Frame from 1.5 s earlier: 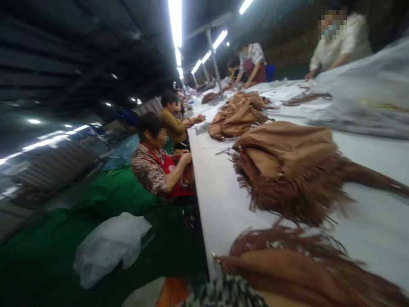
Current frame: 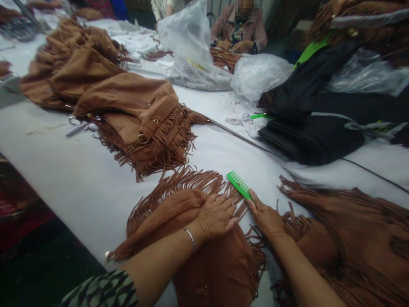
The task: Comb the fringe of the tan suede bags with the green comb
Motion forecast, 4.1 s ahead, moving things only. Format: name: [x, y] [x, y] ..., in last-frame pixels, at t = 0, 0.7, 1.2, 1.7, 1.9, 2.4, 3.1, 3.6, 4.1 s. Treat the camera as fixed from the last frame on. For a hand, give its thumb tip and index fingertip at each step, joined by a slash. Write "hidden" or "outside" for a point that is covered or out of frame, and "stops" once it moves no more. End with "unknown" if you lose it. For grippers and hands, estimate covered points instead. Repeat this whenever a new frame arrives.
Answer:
green wide-tooth comb: [240, 186] [253, 161] [259, 165] [278, 158] [251, 179] [244, 179] [251, 173] [278, 168] [276, 247]
tan suede fringed bag: [201, 241] [205, 245] [209, 243] [211, 242] [212, 241] [209, 239] [209, 237] [210, 241] [207, 236]
left hand: [237, 218]/[237, 205] [235, 210]/[237, 202] [259, 192]/[253, 182] [256, 182]/[255, 181] [230, 179]/[231, 179] [220, 202]/[222, 199] [226, 193]/[228, 188] [248, 189]/[251, 192] [209, 200]/[208, 183]
right hand: [249, 199]/[251, 189] [261, 171]/[260, 168] [268, 180]/[267, 168] [291, 174]/[289, 165] [260, 196]/[256, 185] [253, 191]/[254, 182] [259, 187]/[262, 175] [282, 178]/[283, 171] [262, 287]/[269, 265]

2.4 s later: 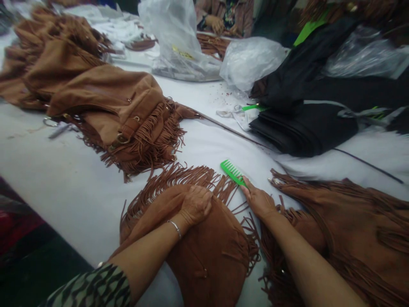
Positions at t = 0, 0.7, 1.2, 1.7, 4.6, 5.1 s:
green wide-tooth comb: [234, 174] [240, 169] [267, 162] [262, 242] [258, 192] [207, 198]
tan suede fringed bag: [197, 237] [196, 235] [196, 239] [194, 235] [170, 217] [171, 219]
left hand: [208, 199]/[211, 196] [214, 190]/[216, 185] [235, 185]/[238, 189] [196, 198]/[195, 181] [191, 186]/[194, 180] [192, 186]/[194, 180]
right hand: [242, 186]/[244, 177] [248, 183]/[251, 170] [270, 172]/[272, 165] [246, 282]/[256, 259] [233, 196]/[230, 205] [211, 212]/[211, 229]

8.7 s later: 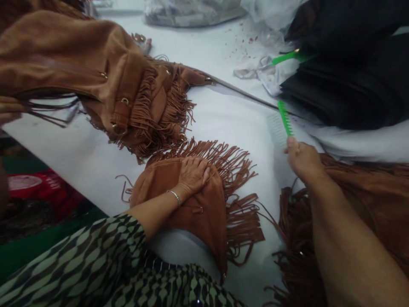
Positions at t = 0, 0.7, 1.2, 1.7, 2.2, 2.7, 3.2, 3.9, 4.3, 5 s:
green wide-tooth comb: hidden [295, 155] [227, 213] [267, 173] [267, 181] [337, 151] [237, 213] [260, 183] [261, 185] [221, 189]
tan suede fringed bag: [189, 196] [187, 199] [184, 199] [190, 197] [190, 194] [188, 193] [184, 191] [179, 189] [182, 186] [176, 186]
left hand: [207, 169]/[207, 163] [207, 170]/[206, 164] [208, 171]/[206, 165] [207, 168]/[205, 162] [255, 200]/[260, 183] [255, 189]/[252, 195] [225, 201]/[225, 195] [232, 199]/[235, 190] [251, 196]/[249, 199] [209, 188]/[213, 178]

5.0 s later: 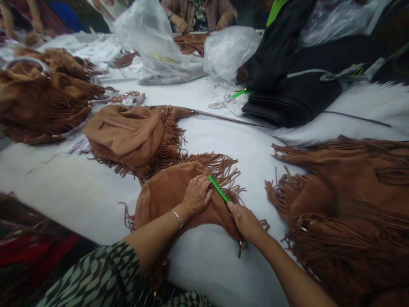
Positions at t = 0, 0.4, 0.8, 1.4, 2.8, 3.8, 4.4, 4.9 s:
green wide-tooth comb: [220, 190] [239, 154] [213, 165] [244, 132] [252, 183] [228, 211] [251, 173] [224, 208]
left hand: [210, 191]/[211, 182] [210, 190]/[211, 181] [210, 189]/[212, 180] [210, 190]/[211, 181] [256, 209]/[254, 196] [220, 210]/[219, 203] [212, 209]/[208, 205] [211, 209]/[208, 205]
right hand: [229, 201]/[229, 212] [244, 161]/[251, 170] [226, 168]/[231, 177] [252, 147]/[251, 163] [259, 204]/[269, 206] [243, 227]/[243, 241] [255, 183]/[260, 186] [235, 218]/[239, 233]

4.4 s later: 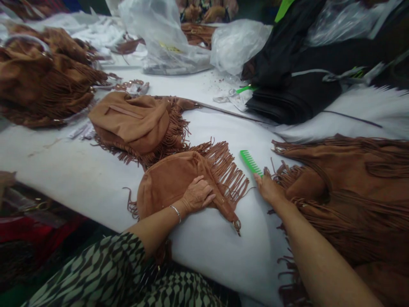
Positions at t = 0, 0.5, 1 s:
green wide-tooth comb: [252, 165] [225, 195] hidden
right hand: [255, 174]/[259, 177] [236, 203]/[238, 218] unknown

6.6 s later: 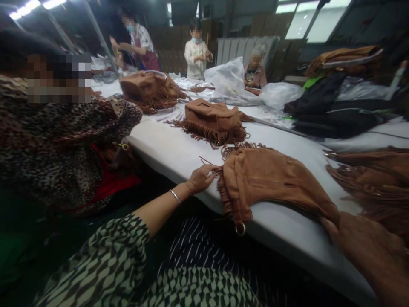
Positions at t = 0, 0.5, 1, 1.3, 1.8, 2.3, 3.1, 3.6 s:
tan suede fringed bag: [268, 179] [278, 186] [277, 182] [284, 180] [275, 178] [270, 178] stops
left hand: [215, 175]/[219, 168] [243, 223]/[251, 206] [238, 208]/[244, 193] [248, 183]/[257, 175] [263, 197]/[257, 202] [262, 194]/[257, 198] [262, 200]/[259, 204] [263, 199]/[262, 202]
right hand: [318, 210]/[331, 219] [262, 225]/[253, 214] [252, 210]/[247, 206] [256, 195]/[253, 192] [264, 200]/[264, 194] [268, 198]/[267, 199] [264, 203]/[262, 206] [273, 201]/[272, 200]

